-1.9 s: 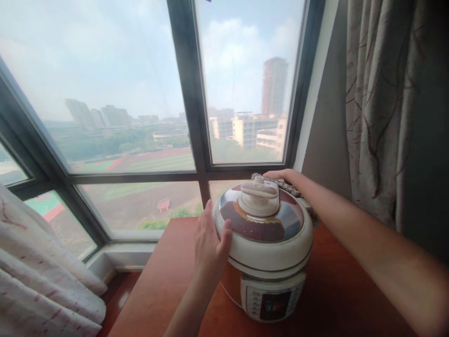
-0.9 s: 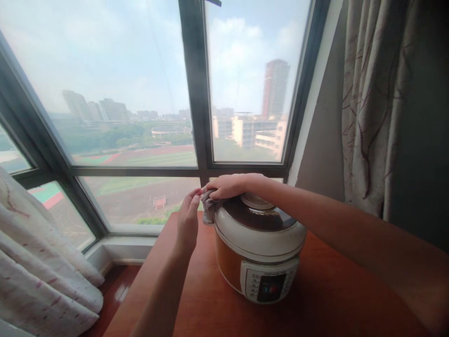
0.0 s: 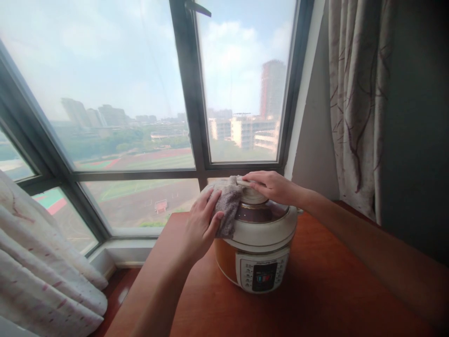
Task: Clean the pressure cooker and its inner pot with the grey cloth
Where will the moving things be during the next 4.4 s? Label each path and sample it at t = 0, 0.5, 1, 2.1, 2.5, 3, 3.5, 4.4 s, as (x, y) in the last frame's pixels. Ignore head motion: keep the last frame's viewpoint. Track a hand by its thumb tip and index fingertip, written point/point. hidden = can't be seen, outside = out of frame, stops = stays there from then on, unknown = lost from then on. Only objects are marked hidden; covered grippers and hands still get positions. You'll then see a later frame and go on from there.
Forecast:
grey patterned cloth: (226, 203) (225, 195) (224, 184) (262, 207) (267, 214) (294, 194) (286, 202) (265, 222)
left hand: (224, 214)/(224, 193) (225, 200)/(228, 185) (222, 184)/(228, 177) (296, 259)/(308, 229) (233, 228)/(245, 214) (218, 222)/(222, 204) (219, 223)/(222, 205) (194, 222)/(202, 214)
right hand: (250, 185)/(239, 181) (251, 184)/(239, 180) (251, 184)/(240, 180) (274, 265)/(275, 229) (263, 246)/(265, 215) (295, 198)/(292, 189) unknown

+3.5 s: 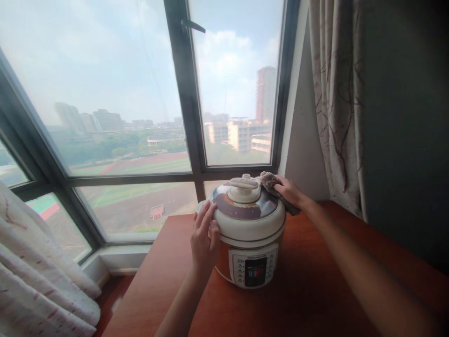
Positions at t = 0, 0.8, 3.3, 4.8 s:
grey patterned cloth: (276, 202) (255, 220) (204, 229) hidden
left hand: (213, 222)/(217, 206) (190, 221)/(198, 214) (202, 212)/(210, 209) unknown

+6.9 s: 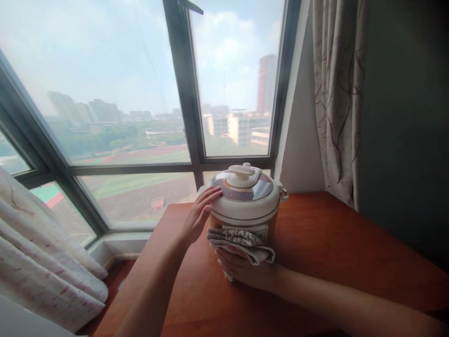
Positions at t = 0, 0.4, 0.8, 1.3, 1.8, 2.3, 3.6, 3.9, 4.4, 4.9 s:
grey patterned cloth: (241, 246) (239, 225) (238, 225) (240, 249) (255, 227) (243, 234) (254, 213) (258, 238) (263, 237) (268, 236)
left hand: (212, 209)/(224, 194) (208, 203)/(219, 190) (208, 201)/(219, 189) (220, 212)/(226, 195) (221, 213)/(226, 194) (218, 209)/(225, 194) stops
right hand: (232, 269)/(221, 264) (219, 233)/(210, 215) (212, 244)/(206, 225) (230, 267)/(221, 259) (262, 234)/(254, 216) (219, 252)/(214, 240) (232, 234)/(247, 209) (241, 252)/(273, 236) unknown

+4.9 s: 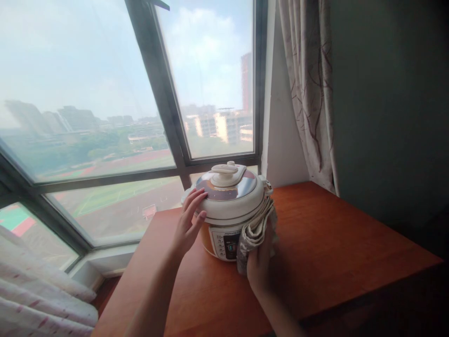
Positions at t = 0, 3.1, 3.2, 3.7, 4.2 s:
grey patterned cloth: (256, 232) (281, 219) (284, 209) (269, 178) (263, 183)
right hand: (255, 240)/(269, 221) (293, 213)/(285, 205) (296, 204)/(286, 197) (266, 165)/(262, 175) (263, 184)/(258, 174)

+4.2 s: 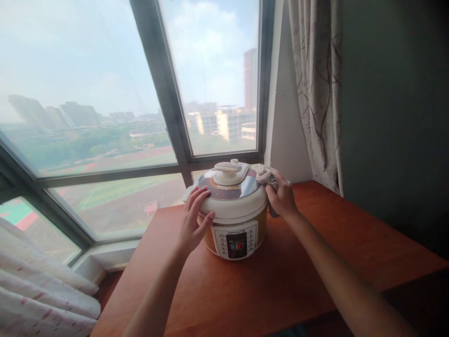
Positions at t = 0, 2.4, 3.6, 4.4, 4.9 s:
grey patterned cloth: (267, 182) (264, 234) (231, 253) (232, 232) (246, 239)
left hand: (211, 212)/(211, 194) (212, 213)/(211, 194) (234, 292)/(241, 280) (254, 258)/(264, 243) (248, 260)/(266, 256)
right hand: (266, 183)/(261, 172) (252, 248)/(263, 226) unknown

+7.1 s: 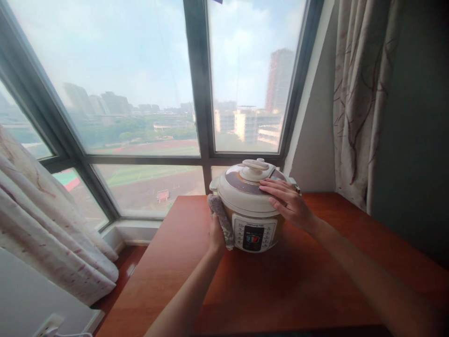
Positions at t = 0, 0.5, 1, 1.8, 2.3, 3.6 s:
grey patterned cloth: hidden hidden (236, 229) (237, 175) (215, 180) (210, 187)
right hand: (271, 199)/(260, 188) (270, 199)/(260, 188) (269, 199)/(260, 187) (270, 191)/(265, 178) (273, 193)/(262, 183) (243, 163)/(247, 158)

